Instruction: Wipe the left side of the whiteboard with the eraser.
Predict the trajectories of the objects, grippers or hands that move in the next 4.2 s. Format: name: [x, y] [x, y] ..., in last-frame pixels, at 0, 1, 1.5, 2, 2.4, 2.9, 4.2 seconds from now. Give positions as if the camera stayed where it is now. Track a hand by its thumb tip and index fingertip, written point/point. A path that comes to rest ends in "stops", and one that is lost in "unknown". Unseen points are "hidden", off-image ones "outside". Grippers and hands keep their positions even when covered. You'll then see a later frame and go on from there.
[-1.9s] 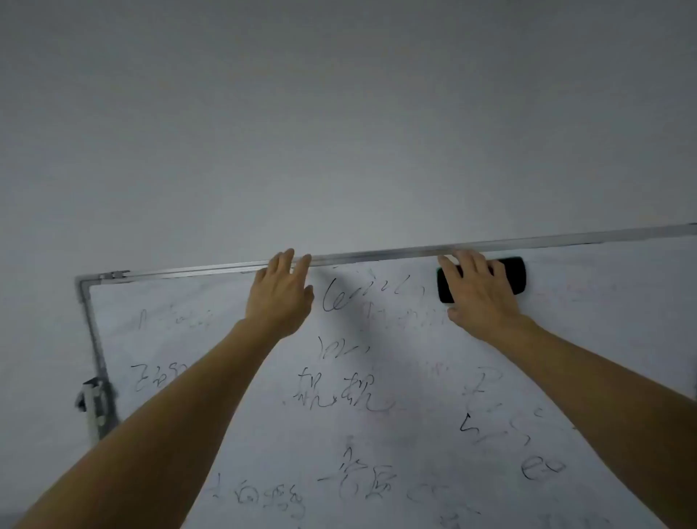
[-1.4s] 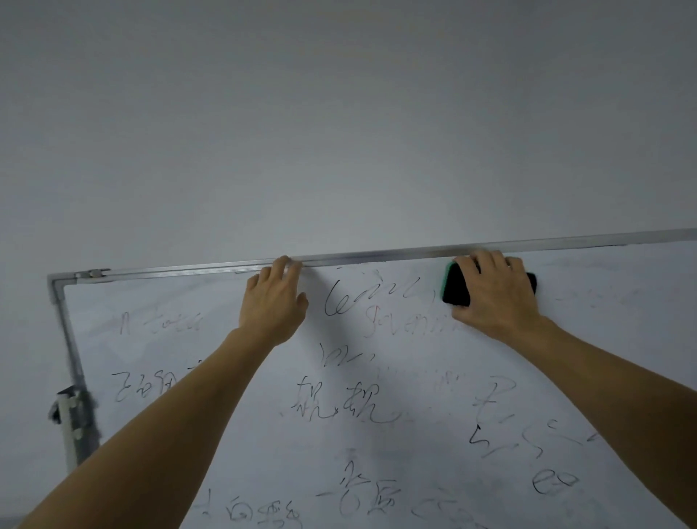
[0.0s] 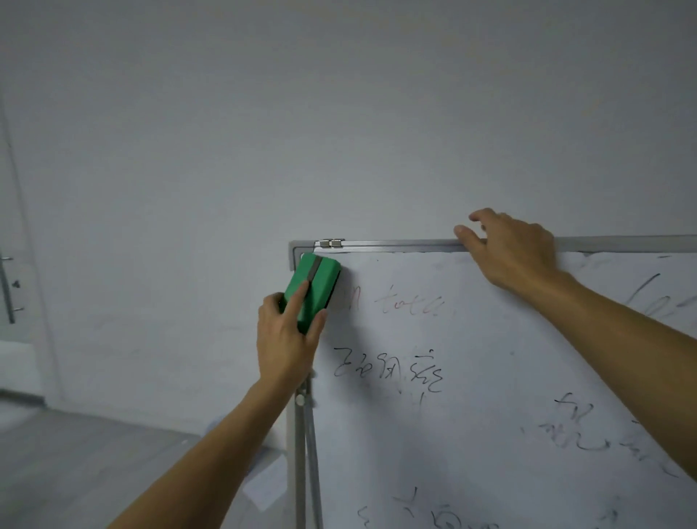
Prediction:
green whiteboard eraser: [310, 291] [335, 293] [352, 338] [368, 350] [378, 346] [383, 319] [406, 309]
left hand: [323, 310]/[305, 280] [325, 319]/[329, 290] [339, 356]/[357, 330] [354, 366]/[380, 346] [364, 362]/[391, 341] [368, 334]/[386, 310] [386, 327]/[408, 300]
right hand: [461, 224]/[474, 217] [471, 221]/[488, 256] [475, 222]/[492, 256] [476, 221]/[494, 256] [514, 217]/[534, 256] [516, 217]/[530, 254] [521, 219]/[532, 256]

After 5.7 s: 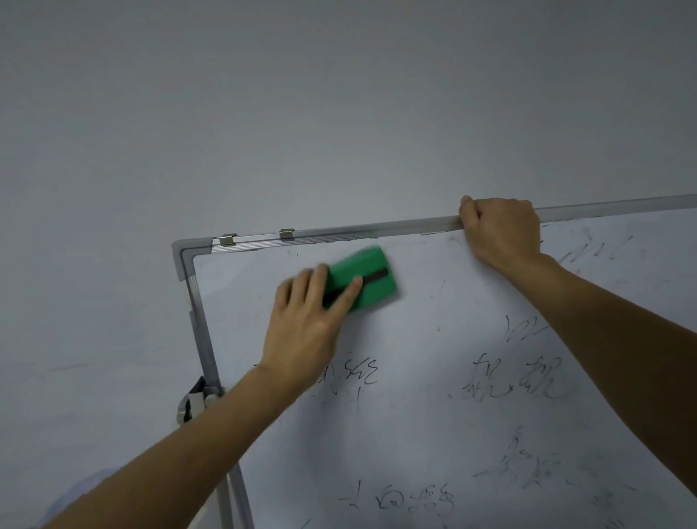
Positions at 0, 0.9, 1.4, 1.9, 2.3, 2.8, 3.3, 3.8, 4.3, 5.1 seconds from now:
green whiteboard eraser: [347, 285] [250, 339] [251, 385] [254, 424] [263, 367] [273, 363] [293, 381] [302, 394] [316, 395] [334, 365]
left hand: [322, 313]/[347, 275] [248, 377]/[241, 336] [262, 432]/[245, 385] [274, 473]/[251, 422] [269, 409]/[257, 366] [273, 401]/[268, 363] [283, 419]/[288, 379] [288, 432]/[309, 391] [300, 421]/[326, 388] [312, 392]/[342, 354]
right hand: [472, 197]/[482, 231] [374, 210]/[390, 235] [375, 211]/[391, 235] [375, 209]/[391, 234] [377, 210]/[393, 236] [378, 211]/[394, 235] stops

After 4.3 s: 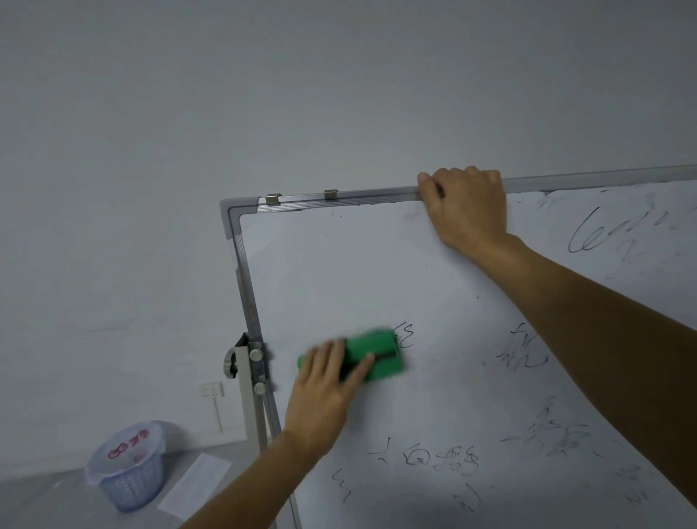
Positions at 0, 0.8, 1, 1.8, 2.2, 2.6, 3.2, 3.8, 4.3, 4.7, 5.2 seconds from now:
green whiteboard eraser: [353, 359] [371, 331] [384, 348] [323, 403] [313, 442] [327, 414] [308, 429] [334, 291] [361, 263] [429, 315] [463, 325]
left hand: [336, 382]/[363, 353] [348, 356]/[380, 320] [367, 372]/[397, 342] [302, 438]/[326, 392] [299, 493]/[321, 435] [310, 450]/[338, 406] [317, 480]/[309, 424] [332, 327]/[329, 282] [351, 298]/[355, 254] [412, 338]/[448, 305] [443, 345]/[480, 317]
right hand: [427, 171]/[440, 199] [431, 170]/[445, 199] [430, 170]/[444, 200] [429, 170]/[441, 196] [430, 170]/[443, 199] [428, 170]/[441, 199] [428, 169]/[439, 198] [441, 167]/[458, 200] [533, 153]/[542, 185] [614, 146]/[618, 185] [657, 143]/[654, 183]

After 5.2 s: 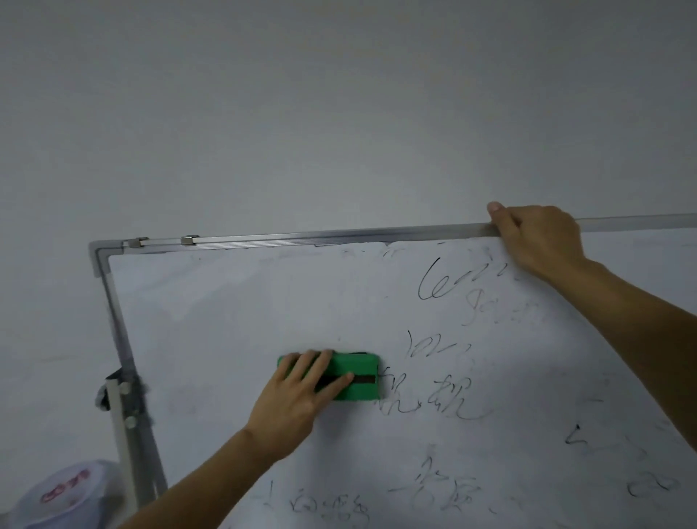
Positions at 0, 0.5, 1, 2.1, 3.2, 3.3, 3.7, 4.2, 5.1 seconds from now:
green whiteboard eraser: [330, 376] [302, 375] [320, 356] [362, 266] [405, 344] [406, 327] [414, 326] [435, 284] [455, 296]
left hand: [310, 397]/[344, 368] [280, 397]/[316, 365] [300, 380]/[335, 349] [343, 296]/[365, 255] [381, 374]/[421, 343] [385, 349]/[423, 319] [392, 352]/[431, 318] [413, 319]/[433, 279] [443, 329]/[457, 287]
right hand: [494, 202]/[506, 238] [495, 204]/[510, 240] [497, 204]/[510, 241] [495, 203]/[503, 241] [542, 201]/[547, 235] [544, 201]/[549, 235] [549, 201]/[554, 233] [590, 202]/[593, 225] [619, 196]/[617, 231]

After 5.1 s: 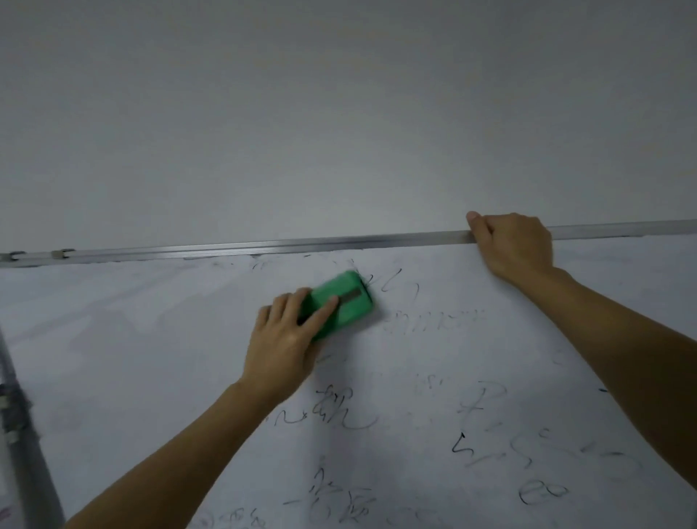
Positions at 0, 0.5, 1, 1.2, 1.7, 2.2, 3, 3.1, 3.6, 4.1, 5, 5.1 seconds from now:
green whiteboard eraser: [329, 307] [330, 288] [344, 277] [367, 346] [383, 324] [386, 305] [261, 327] [308, 331] [291, 302] [375, 285] [438, 332] [430, 273]
left hand: [319, 338]/[328, 297] [324, 319]/[327, 279] [334, 311]/[337, 270] [350, 371]/[385, 340] [368, 351]/[395, 314] [367, 332]/[392, 295] [264, 356]/[255, 321] [304, 357]/[305, 323] [294, 334]/[283, 296] [364, 316]/[371, 279] [415, 358]/[446, 326] [415, 300]/[429, 265]
right hand: [475, 209]/[484, 243] [479, 209]/[487, 242] [477, 211]/[485, 244] [479, 211]/[487, 246] [480, 213]/[490, 247] [491, 213]/[503, 243] [510, 211]/[518, 247] [506, 210]/[513, 247] [509, 209]/[518, 247] [547, 201]/[554, 236] [553, 206]/[561, 244] [551, 207]/[559, 244]

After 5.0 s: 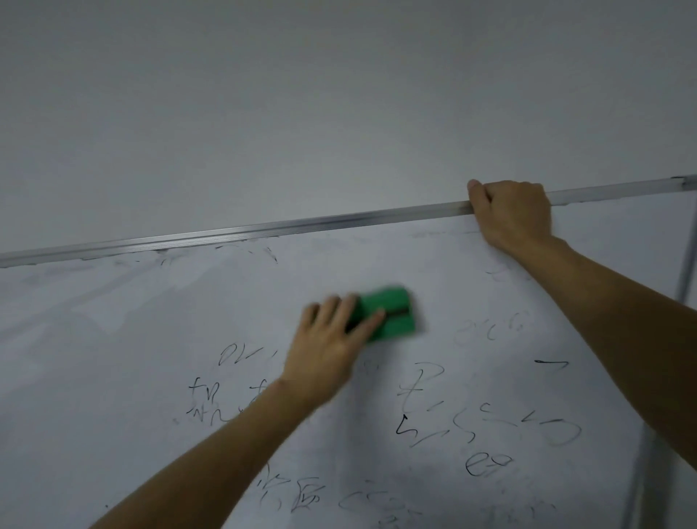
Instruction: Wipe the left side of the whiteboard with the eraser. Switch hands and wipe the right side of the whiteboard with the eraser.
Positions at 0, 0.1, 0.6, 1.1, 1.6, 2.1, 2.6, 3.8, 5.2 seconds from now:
green whiteboard eraser: [368, 316] [354, 256] [378, 308] [399, 352] [395, 362] [397, 352] [403, 296] [503, 297] [573, 316]
left hand: [347, 345]/[375, 310] [340, 286]/[352, 248] [356, 330]/[389, 297] [383, 373]/[417, 347] [381, 387]/[414, 358] [382, 382]/[415, 349] [385, 327]/[412, 290] [491, 321]/[511, 288] [560, 353]/[565, 312]
right hand: [477, 178]/[489, 217] [475, 179]/[487, 217] [484, 179]/[495, 217] [480, 180]/[491, 218] [478, 181]/[485, 219] [480, 181]/[489, 219] [563, 171]/[573, 199] [658, 163]/[657, 197] [587, 351]/[567, 285]

